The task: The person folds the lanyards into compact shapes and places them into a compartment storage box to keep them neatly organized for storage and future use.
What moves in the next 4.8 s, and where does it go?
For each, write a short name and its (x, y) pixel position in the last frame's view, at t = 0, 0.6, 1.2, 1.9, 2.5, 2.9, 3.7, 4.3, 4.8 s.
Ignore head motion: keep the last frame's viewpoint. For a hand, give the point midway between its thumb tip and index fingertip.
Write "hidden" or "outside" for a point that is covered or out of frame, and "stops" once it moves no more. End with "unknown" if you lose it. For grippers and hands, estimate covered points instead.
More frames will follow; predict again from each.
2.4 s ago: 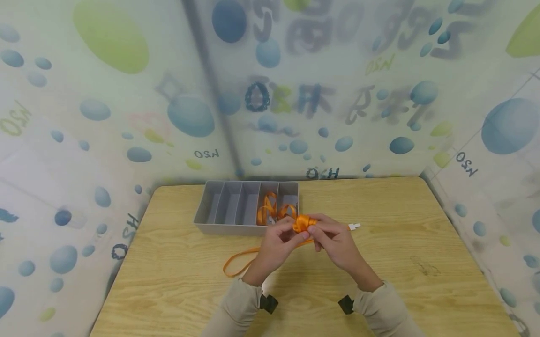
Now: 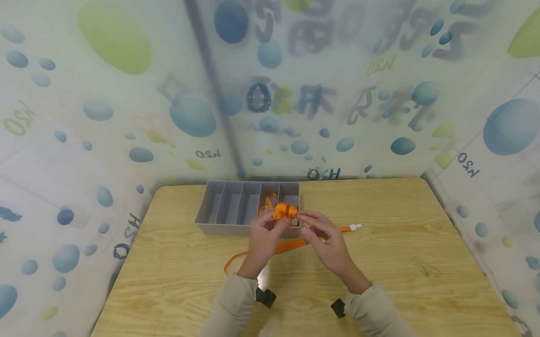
orange lanyard with white clip: (284, 211) (260, 202) (239, 201) (247, 203) stops
left hand: (285, 216) (257, 212) (236, 209) (244, 209) (246, 204) (252, 209) (278, 235) (280, 244) (278, 250)
right hand: (296, 224) (301, 215) (296, 215) (291, 216) (291, 217) (293, 217) (306, 226) (308, 235) (309, 239)

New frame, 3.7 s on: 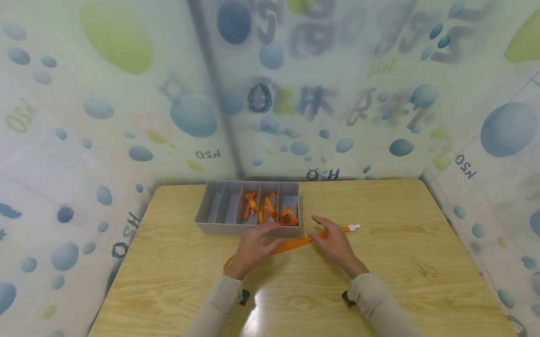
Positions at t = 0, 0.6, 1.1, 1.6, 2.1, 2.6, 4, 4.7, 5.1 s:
orange lanyard with white clip: (292, 244) (293, 244) (295, 245) (296, 246) (297, 246) (298, 245) (302, 234) (305, 233) (307, 234)
left hand: (277, 235) (280, 244) (278, 249) (277, 252) (276, 250) (280, 247) (294, 240) (299, 239) (301, 235)
right hand: (306, 226) (307, 235) (308, 239) (308, 243) (308, 244) (305, 246) (304, 225) (308, 218) (309, 215)

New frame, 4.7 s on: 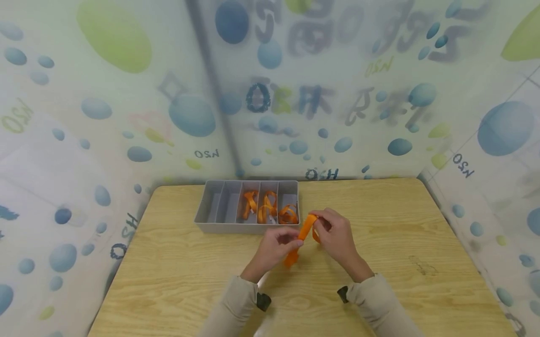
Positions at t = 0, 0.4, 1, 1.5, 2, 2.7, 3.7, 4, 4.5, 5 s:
orange lanyard with white clip: (304, 232) (306, 233) (307, 235) (307, 236) (303, 239) (294, 234) stops
left hand: (299, 239) (300, 235) (304, 236) (307, 244) (302, 238) (285, 217) (292, 217) (293, 218) stops
right hand: (307, 217) (308, 214) (306, 215) (304, 218) (297, 224) (292, 232) (289, 239) (288, 240) (285, 239) (285, 246)

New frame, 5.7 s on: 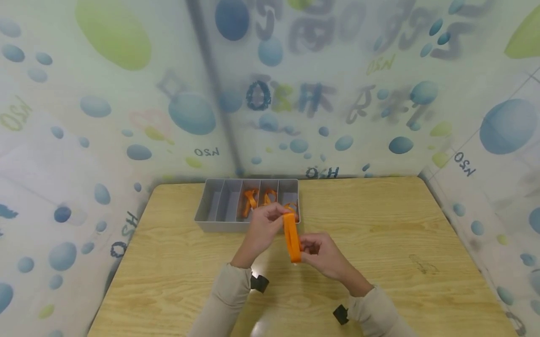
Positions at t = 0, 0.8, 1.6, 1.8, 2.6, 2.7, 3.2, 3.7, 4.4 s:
orange lanyard with white clip: (292, 238) (299, 240) (309, 232) (309, 232) (307, 228) (306, 228) stops
left hand: (289, 216) (292, 223) (300, 228) (301, 228) (303, 231) (304, 232) (299, 232) stops
right hand: (288, 252) (290, 246) (300, 232) (300, 231) (299, 228) (298, 228) (297, 229) (297, 232) (300, 232)

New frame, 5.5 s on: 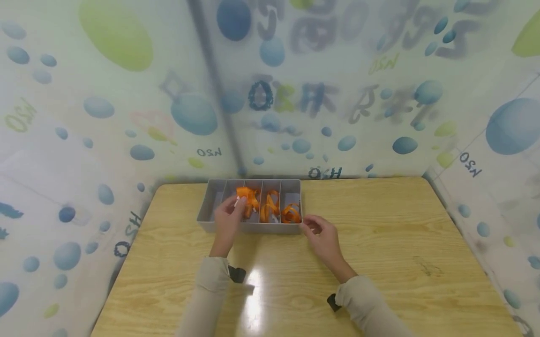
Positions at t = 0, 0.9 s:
orange lanyard with white clip: (244, 194) (228, 198)
left hand: (240, 199) (224, 201)

